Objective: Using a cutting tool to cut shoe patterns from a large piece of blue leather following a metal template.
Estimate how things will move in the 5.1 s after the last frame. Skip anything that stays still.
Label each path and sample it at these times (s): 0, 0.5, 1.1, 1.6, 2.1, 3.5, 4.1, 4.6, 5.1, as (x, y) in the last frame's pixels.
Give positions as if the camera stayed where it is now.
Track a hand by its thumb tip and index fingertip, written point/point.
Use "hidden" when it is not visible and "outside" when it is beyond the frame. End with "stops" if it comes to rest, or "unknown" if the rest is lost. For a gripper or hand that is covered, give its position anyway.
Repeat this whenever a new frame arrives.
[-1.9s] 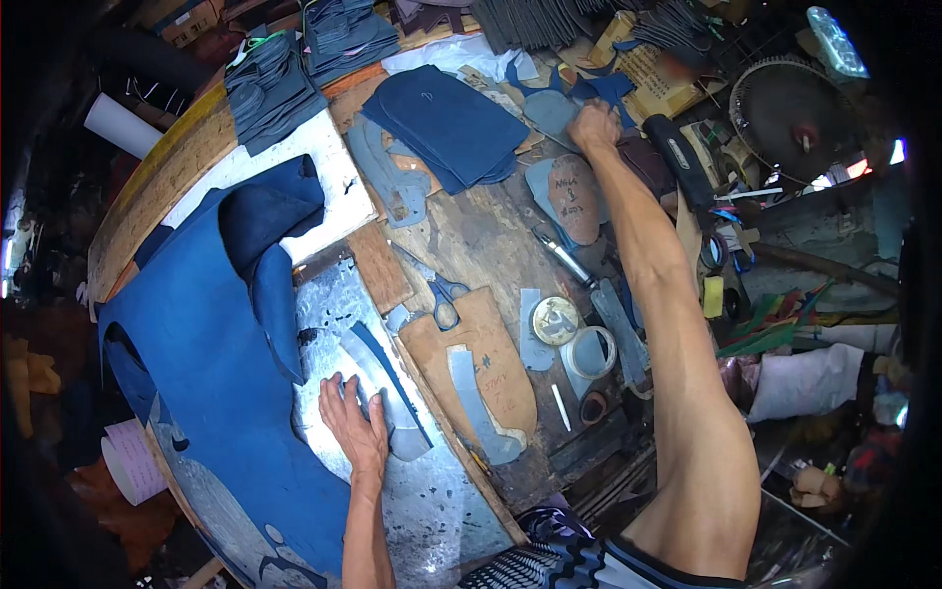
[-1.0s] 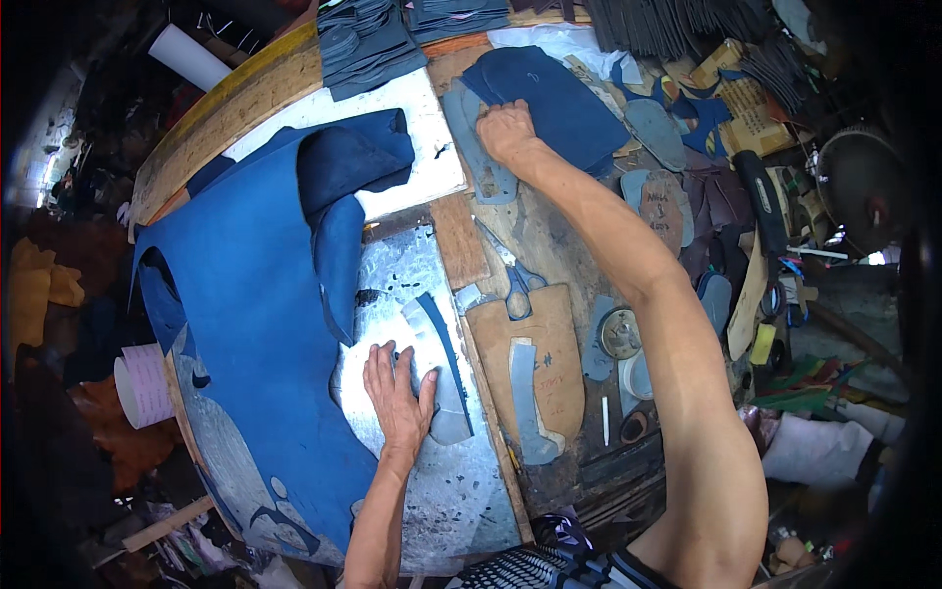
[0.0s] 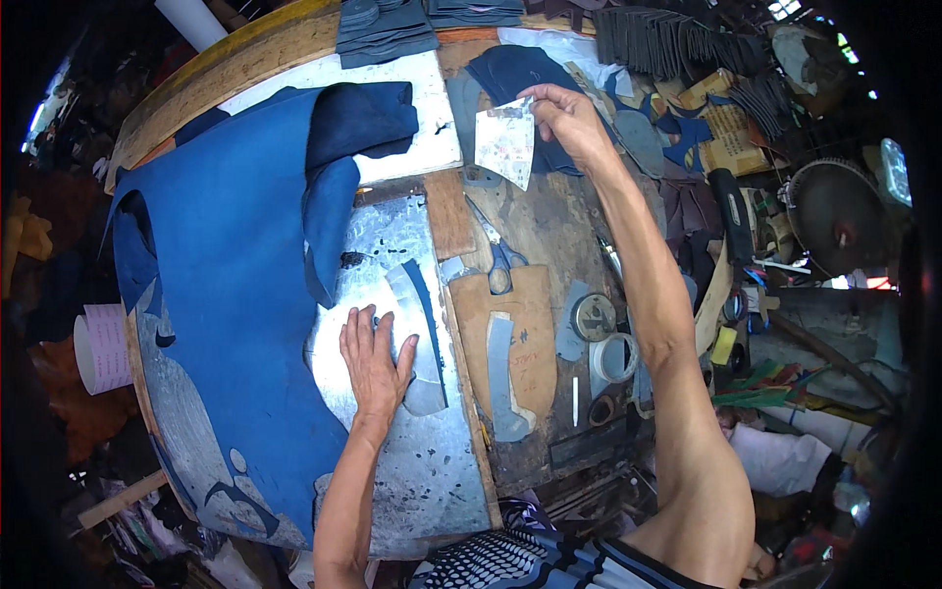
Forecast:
small shiny metal template: (505, 141) (519, 232) (519, 232) (519, 232) (519, 232) hidden hidden hidden hidden
small gray kite-shaped metal template: hidden hidden hidden (503, 154) (497, 133) (637, 188) (372, 493) (382, 506) (399, 498)
left hand: (410, 341)/(389, 317) (410, 340)/(388, 318) (412, 341)/(390, 318) (413, 339)/(390, 316) (412, 339)/(390, 316) (295, 402)/(284, 374) (291, 514)/(272, 495) (304, 508)/(289, 487) (359, 532)/(346, 501)
right hand: (533, 108)/(518, 99) (529, 149)/(529, 128) (511, 160)/(493, 133) (520, 191)/(505, 164) (498, 164)/(500, 153) (659, 190)/(659, 175) (390, 502)/(398, 474) (398, 501)/(396, 485) (415, 488)/(418, 475)

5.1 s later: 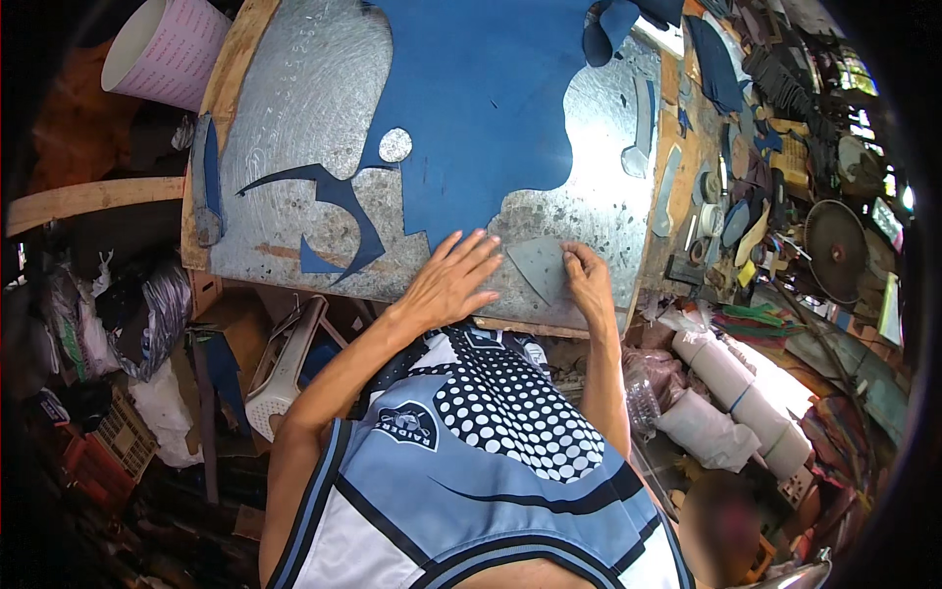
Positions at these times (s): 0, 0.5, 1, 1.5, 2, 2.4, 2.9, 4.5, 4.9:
small gray kite-shaped metal template: (539, 265) (552, 237) (457, 228) (459, 215) (460, 218) (461, 218) (460, 219) (468, 220) (468, 220)
cutting knife with brass collar: hidden hidden hidden hidden hidden hidden hidden (729, 168) (560, 287)
left hand: (493, 291)/(490, 248) (397, 200)/(383, 187) (416, 223)/(398, 196) (449, 261)/(420, 213) (446, 264)/(416, 216) (446, 266)/(420, 219) (448, 266)/(430, 226) (461, 257)/(453, 235) (540, 212)/(486, 210)
right hand: (571, 252)/(565, 245) (577, 223)/(564, 215) (466, 200)/(448, 196) (508, 202)/(498, 190) (507, 194)/(498, 187) (507, 198)/(502, 191) (506, 198)/(500, 191) (726, 172)/(741, 154) (561, 294)/(571, 275)

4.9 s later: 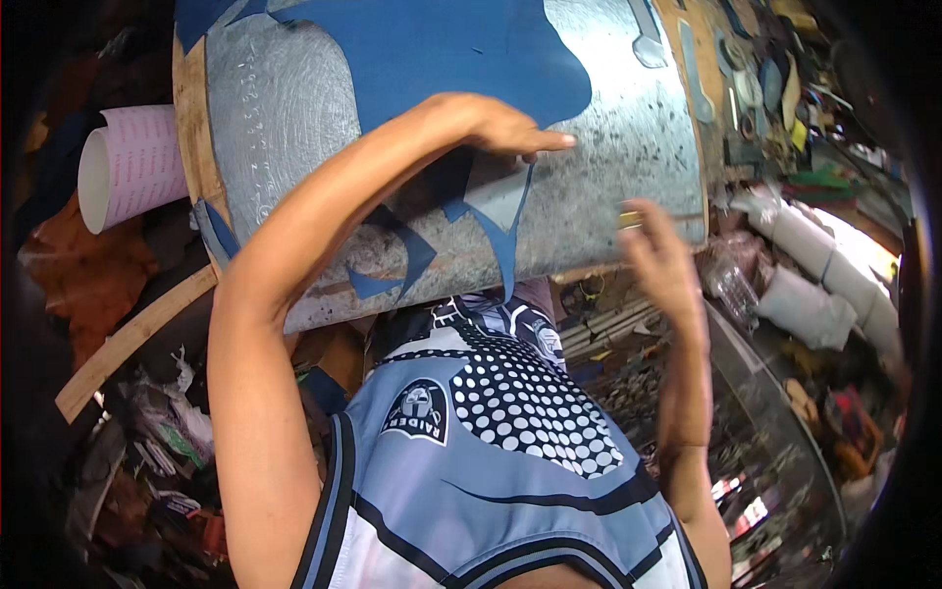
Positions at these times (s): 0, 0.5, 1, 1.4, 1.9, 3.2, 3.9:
cutting knife with brass collar: (631, 221) (497, 181) (498, 174) (494, 187) (491, 277) (522, 230) (523, 154)
left hand: (584, 154)/(528, 164) (590, 231)/(549, 187) (585, 231)/(542, 188) (584, 239)/(562, 196) (504, 194)/(503, 180) (495, 210)/(507, 193) (519, 220)/(511, 191)
right hand: (634, 229)/(638, 204) (490, 190)/(502, 163) (489, 182)/(501, 159) (485, 199)/(497, 176) (483, 289)/(496, 262) (532, 241)/(527, 224) (533, 159)/(524, 143)

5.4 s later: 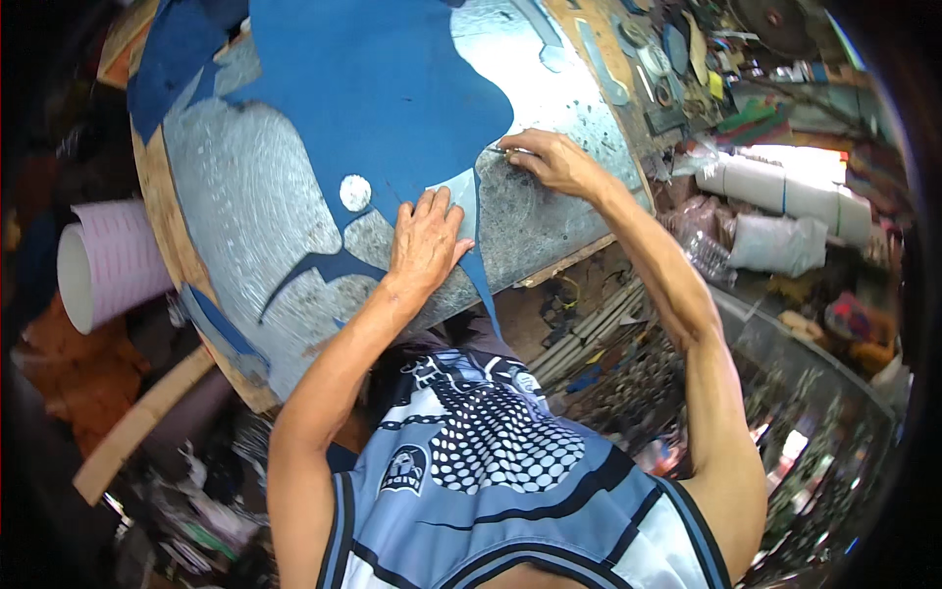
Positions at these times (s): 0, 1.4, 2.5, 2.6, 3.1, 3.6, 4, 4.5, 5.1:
large blue leather hide: (368, 74) (368, 74) (368, 74) (368, 74) (359, 48) (385, 103) (390, 107) (392, 127) (397, 138)
small gray kite-shaped metal template: (459, 199) (459, 199) (459, 204) (456, 205) (590, 166) (598, 161) (598, 162) (600, 156) (600, 151)
cutting knife with brass collar: (511, 152) (475, 249) (498, 217) (496, 210) (621, 184) (626, 179) (626, 182) (630, 182) (630, 171)
small kite-shaped blue leather piece: hidden hidden hidden hidden (569, 162) (579, 144) stops
thin branching blue leather scrap: (333, 265) (333, 265) (333, 265) (333, 265) (327, 265) (342, 334) (330, 335) stops
left hand: (468, 244)/(457, 211) (461, 235)/(464, 194) (441, 237)/(435, 205) (441, 236)/(433, 202) (414, 241)/(408, 233) (432, 312)/(423, 307) (495, 192)/(452, 155) (400, 254)/(357, 239) (355, 273)/(336, 259)
right hand: (513, 161)/(503, 147) (476, 258)/(482, 243) (466, 214)/(486, 202) (473, 208)/(480, 211) (601, 172)/(602, 171) (609, 164)/(611, 166) (607, 166)/(609, 169) (612, 161)/(613, 157) (615, 148)/(614, 145)

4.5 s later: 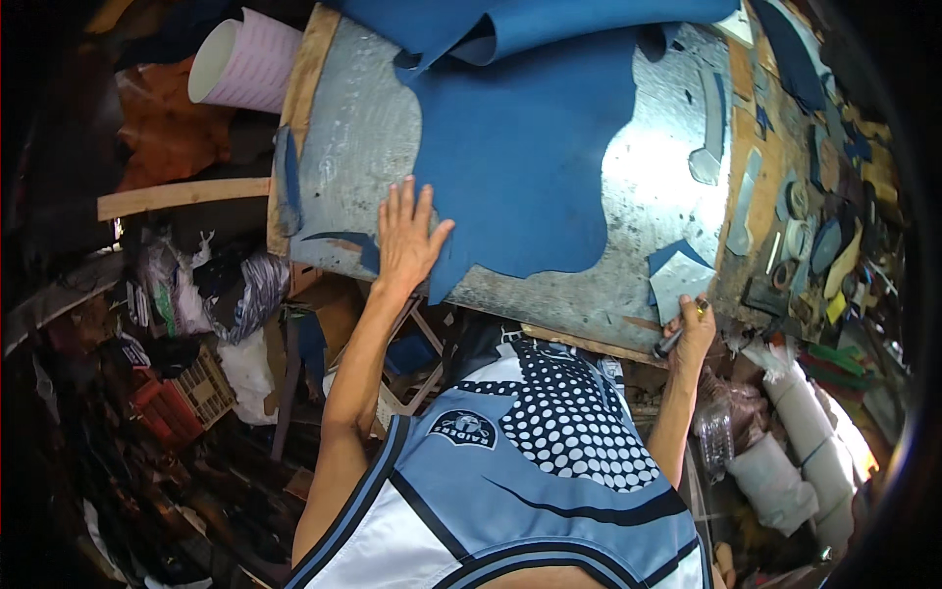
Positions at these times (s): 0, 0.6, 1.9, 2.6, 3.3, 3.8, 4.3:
large blue leather hide: (518, 125) (509, 138) (509, 138) (509, 138) (509, 138) (528, 72) (525, 45)
cutting knife with brass collar: (686, 324) (694, 315) (447, 228) (540, 283) (588, 314) (579, 294) (576, 309)
thin branching blue leather scrap: (361, 244) (361, 244) (361, 244) (431, 290) hidden hidden hidden
left hand: (454, 227)/(432, 191) (411, 215)/(408, 194) (440, 212)/(447, 194) (413, 302)/(410, 274) (380, 279)/(377, 285) (473, 16)/(487, 42) outside
right hand: (684, 294)/(690, 291) (697, 285)/(700, 282) (451, 234)/(448, 210) (532, 293)/(545, 269) (574, 297)/(595, 285) (574, 266)/(590, 265) (580, 282)/(598, 279)

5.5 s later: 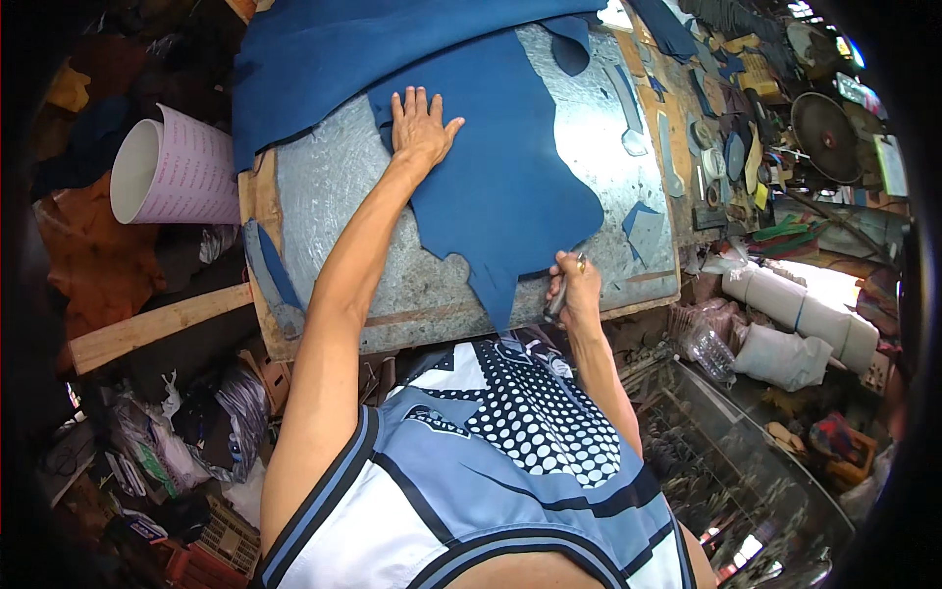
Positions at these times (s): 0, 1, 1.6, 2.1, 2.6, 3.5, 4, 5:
large blue leather hide: (471, 118) (459, 129) (459, 129) (459, 129) (459, 129) (468, 148) (466, 147) (457, 160)
cutting knife with brass collar: (568, 280) (595, 236) (693, 155) (776, 184) (605, 209) (735, 288) (735, 300) (665, 231)
large U-shaped notched metal template: (673, 147) (673, 147) (667, 144) (744, 130) (563, 171) (713, 203) (720, 196) (617, 157)
left hand: (462, 120)/(435, 92) (497, 322)/(486, 283) (483, 325)/(471, 288) (442, 228)/(420, 198) (393, 220)/(385, 202) (539, 341)/(546, 306) (452, 133)/(443, 106) (509, 366)/(511, 334)
right hand: (560, 256)/(559, 261) (581, 214)/(579, 223) (680, 156)/(684, 160) (761, 164)/(760, 160) (581, 203)/(598, 182) (738, 247)/(743, 242) (743, 270)/(751, 259) (658, 193)/(666, 179)

